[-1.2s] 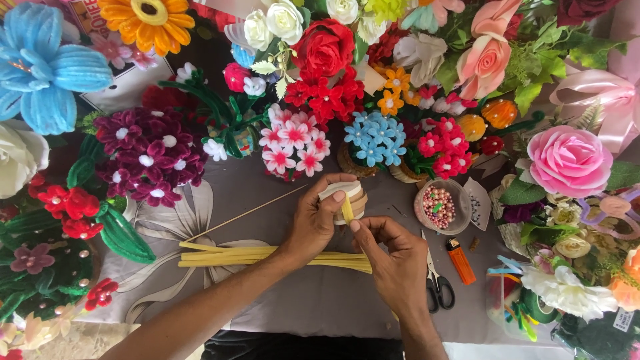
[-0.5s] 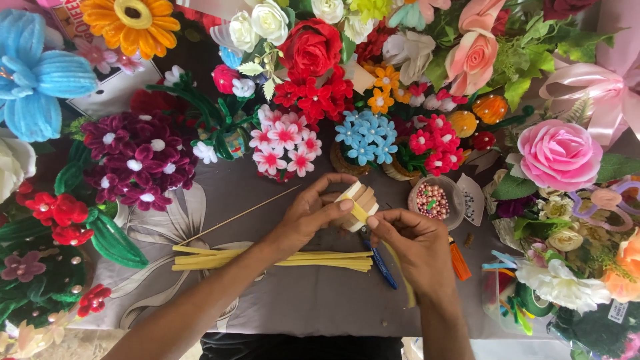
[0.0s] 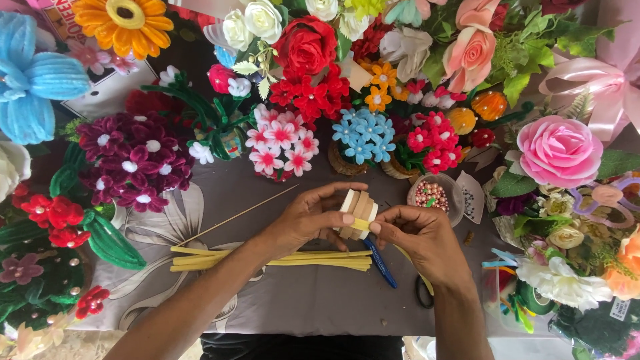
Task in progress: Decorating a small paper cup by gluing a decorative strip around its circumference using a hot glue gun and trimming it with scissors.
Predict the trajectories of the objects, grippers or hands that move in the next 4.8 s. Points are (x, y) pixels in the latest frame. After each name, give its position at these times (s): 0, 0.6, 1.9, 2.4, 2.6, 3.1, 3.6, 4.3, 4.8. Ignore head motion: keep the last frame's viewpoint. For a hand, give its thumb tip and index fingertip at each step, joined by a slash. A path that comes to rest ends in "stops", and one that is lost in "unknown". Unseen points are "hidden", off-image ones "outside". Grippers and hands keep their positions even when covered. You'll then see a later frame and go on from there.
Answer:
small white paper cup with brown band: (358, 214) (351, 206) (352, 211) (350, 219) (347, 215) (342, 210) (340, 210) stops
yellow pipe cleaner strip: (400, 250) (360, 223) (359, 224) (361, 232) (360, 228) (396, 218) (400, 220) (395, 206) (396, 207)
blue-handled cutting pliers: (378, 256) (378, 256) (378, 256) (378, 256) (378, 256) (378, 256) (378, 256) (380, 243) (377, 241)
left hand: (353, 223)/(364, 188) (360, 236)/(358, 184) (356, 239)/(360, 189) (355, 237)/(361, 193) (357, 235)/(360, 196) (351, 220)/(356, 195) (350, 216)/(354, 193) stops
right hand: (372, 225)/(370, 229) (372, 234)/(369, 235) (372, 226)/(368, 231) (368, 232)/(366, 239) (367, 227)/(361, 224) (387, 283)/(400, 260) (382, 273)/(403, 231) (386, 261)/(368, 244) (386, 255)/(368, 250)

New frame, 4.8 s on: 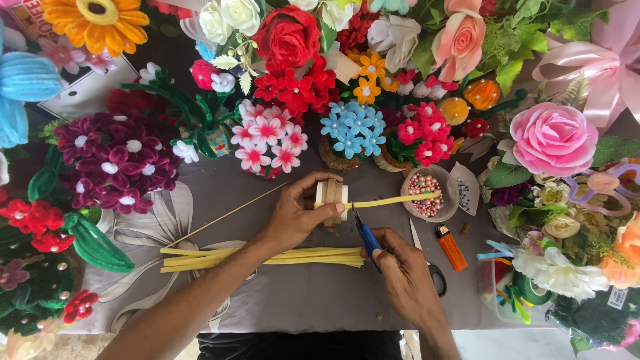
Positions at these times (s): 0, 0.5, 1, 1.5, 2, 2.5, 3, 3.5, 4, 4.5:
yellow pipe cleaner strip: (388, 201) (389, 200) (385, 180) (385, 180) (385, 180) (385, 180) (385, 180) (390, 178) (370, 178) (351, 185)
blue-handled cutting pliers: (367, 236) (368, 237) (380, 250) (375, 247) (370, 249) stops
right hand: (379, 250)/(361, 244) (376, 246)/(368, 263) (378, 263)/(380, 240) (369, 261)/(389, 228) (350, 221)/(355, 214) (349, 220)/(356, 213) (356, 211)/(352, 214) (371, 199)/(365, 193) (376, 181)/(375, 176) (359, 203)/(367, 185)

